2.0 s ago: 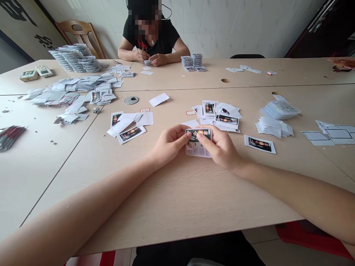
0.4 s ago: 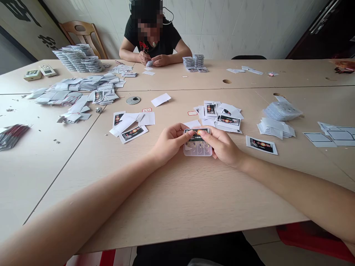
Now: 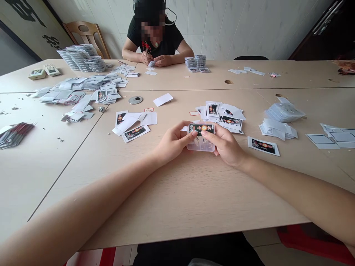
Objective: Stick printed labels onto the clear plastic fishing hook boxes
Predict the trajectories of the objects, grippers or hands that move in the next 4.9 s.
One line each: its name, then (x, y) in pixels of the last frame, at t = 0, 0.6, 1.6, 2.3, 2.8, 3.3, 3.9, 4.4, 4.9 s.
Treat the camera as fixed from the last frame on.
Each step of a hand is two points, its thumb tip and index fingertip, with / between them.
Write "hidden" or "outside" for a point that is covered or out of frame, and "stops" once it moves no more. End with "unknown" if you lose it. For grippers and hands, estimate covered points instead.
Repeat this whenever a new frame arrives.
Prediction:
clear plastic hook box with label: (201, 137) (192, 120) (197, 78) stops
clear plastic hook box: (286, 109) (286, 109) (286, 109) (286, 109) (279, 108) (275, 105) (263, 102) (263, 101) (270, 89)
stack of clear plastic hook boxes: (283, 115) (283, 115) (283, 115) (283, 115) (283, 115) (278, 110) (260, 110) (258, 110) (263, 109)
left hand: (200, 132)/(201, 129) (195, 133)/(182, 112) (180, 124)/(169, 108) (178, 126)/(173, 119) stops
right hand: (204, 130)/(197, 127) (209, 122)/(200, 121) (205, 127)/(196, 127) (228, 109)/(224, 110) (264, 116)/(284, 95) (265, 116)/(280, 93) (249, 110)/(265, 90) (250, 107)/(265, 92) (253, 93)/(265, 79)

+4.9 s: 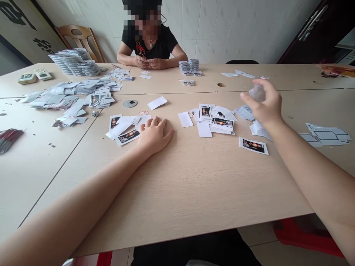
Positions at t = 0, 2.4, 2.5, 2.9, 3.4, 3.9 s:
clear plastic hook box: (257, 92) (194, 151) stops
black printed label: (254, 146) hidden (253, 146) (237, 133) (213, 134) (197, 130)
left hand: (173, 129)/(167, 123) (173, 129)/(167, 122) (173, 129)/(167, 122) (173, 129)/(168, 122) (171, 127)/(167, 120) (184, 141)/(185, 138)

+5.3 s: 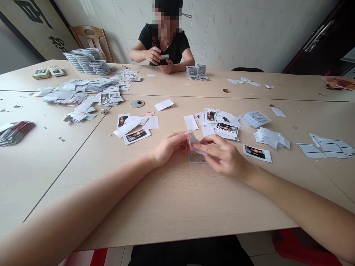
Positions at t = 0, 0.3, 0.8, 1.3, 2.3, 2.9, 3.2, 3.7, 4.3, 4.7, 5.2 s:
black printed label: (194, 141) (194, 142) (200, 145) (201, 146) (199, 136) (196, 133) (196, 134) (196, 136) (192, 135) stops
white label backing paper: hidden hidden hidden hidden (205, 141) (205, 138) (205, 138) (205, 137) (205, 137) (207, 135) (209, 134)
left hand: (191, 133)/(193, 146) (197, 141)/(192, 151) (200, 152)/(194, 156) (198, 151)/(198, 153) (197, 147)/(194, 153) (196, 144)/(193, 150) (195, 142)/(194, 148) (193, 139)/(192, 145) (187, 135)/(186, 142) (184, 132)/(184, 139) (184, 131)/(179, 135)
right hand: (209, 154)/(194, 148) (205, 157)/(194, 151) (200, 159)/(200, 158) (205, 156)/(204, 160) (204, 153)/(206, 157) (203, 150)/(204, 154) (204, 149)/(205, 153) (205, 148)/(208, 153) (208, 146)/(212, 152) (212, 143)/(216, 150) (217, 141)/(221, 143)

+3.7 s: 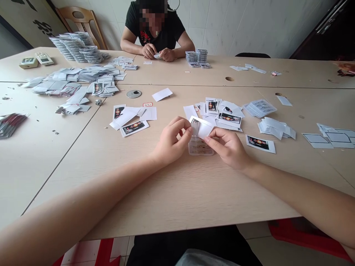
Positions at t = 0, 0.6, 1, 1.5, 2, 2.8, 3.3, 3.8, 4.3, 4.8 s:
black printed label: (195, 127) (192, 126) (190, 124) (190, 124) (189, 122) (189, 120) (189, 120) (194, 127) stops
white label backing paper: (205, 129) (206, 128) (208, 126) (210, 125) (210, 121) (211, 120) (212, 121) (202, 119) (203, 116) (206, 115)
left hand: (192, 130)/(192, 137) (186, 126)/(186, 134) (183, 123)/(182, 131) (183, 122)/(178, 127) (181, 118)/(181, 121) (180, 117)/(181, 121) (181, 117)/(181, 121) (190, 125)/(186, 131) (189, 124)/(186, 130) (188, 122)/(187, 128)
right hand: (205, 140)/(209, 145) (208, 138)/(212, 144) (213, 134)/(217, 142) (218, 133)/(222, 135) (222, 126)/(224, 125) (224, 125)/(228, 127) (224, 125)/(229, 127) (206, 139)/(206, 126) (205, 134)/(207, 133) (206, 134)/(208, 134)

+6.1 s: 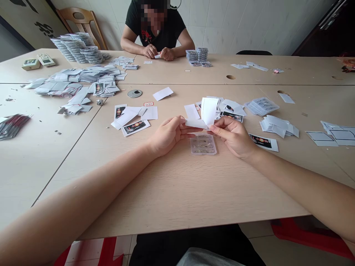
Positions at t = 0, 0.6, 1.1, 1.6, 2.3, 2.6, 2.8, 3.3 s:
left hand: (188, 120)/(190, 124) (187, 120)/(190, 124) (186, 120)/(187, 126) (185, 118)/(192, 122) (186, 118)/(194, 122) (186, 119)/(195, 121) stops
right hand: (211, 128)/(214, 129) (211, 127)/(216, 130) (213, 126)/(217, 129) (215, 124)/(220, 127) (215, 123)/(221, 126) stops

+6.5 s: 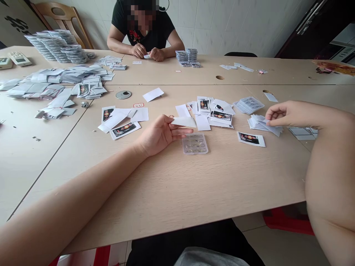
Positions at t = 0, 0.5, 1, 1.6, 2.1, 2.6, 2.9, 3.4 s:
black printed label: (184, 122) (183, 121) (184, 121) (184, 122) (192, 132) (198, 132) (202, 133) (201, 150)
small white paper slip: hidden (272, 118) (285, 102) (267, 95) hidden hidden hidden hidden
left hand: (174, 120)/(182, 123) (174, 120)/(182, 122) (174, 121)/(182, 122) (174, 120)/(180, 123) (186, 137)/(182, 143) (193, 156)/(201, 132) (191, 155)/(209, 133) (198, 143)/(193, 146)

